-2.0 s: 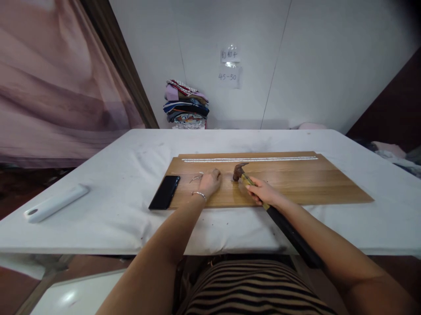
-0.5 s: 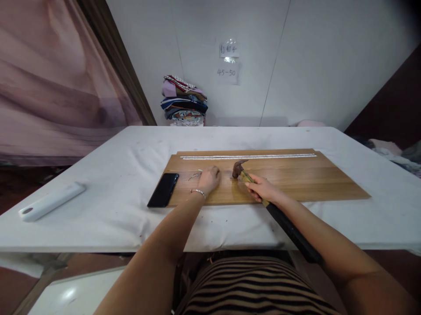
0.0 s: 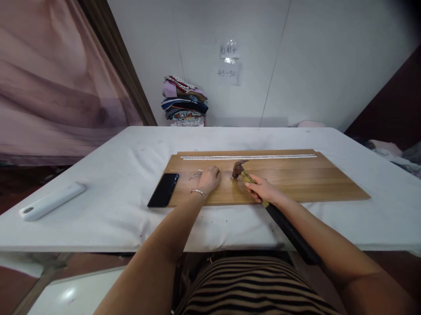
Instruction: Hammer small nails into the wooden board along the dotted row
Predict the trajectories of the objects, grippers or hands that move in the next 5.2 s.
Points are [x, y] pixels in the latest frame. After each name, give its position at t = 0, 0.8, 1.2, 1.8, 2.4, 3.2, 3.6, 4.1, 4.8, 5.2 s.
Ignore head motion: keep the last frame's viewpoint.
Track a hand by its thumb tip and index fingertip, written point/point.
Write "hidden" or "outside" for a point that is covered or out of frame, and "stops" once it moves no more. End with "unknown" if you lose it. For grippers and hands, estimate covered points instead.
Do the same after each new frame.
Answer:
claw hammer with yellow and black handle: [266, 205] [267, 205] [267, 206] [271, 204] [271, 203] [275, 199] [273, 200] stops
right hand: [243, 186]/[245, 183] [244, 186]/[244, 183] [244, 187]/[241, 182] [246, 185]/[241, 178] [247, 185]/[242, 182] [255, 183]/[245, 176] stops

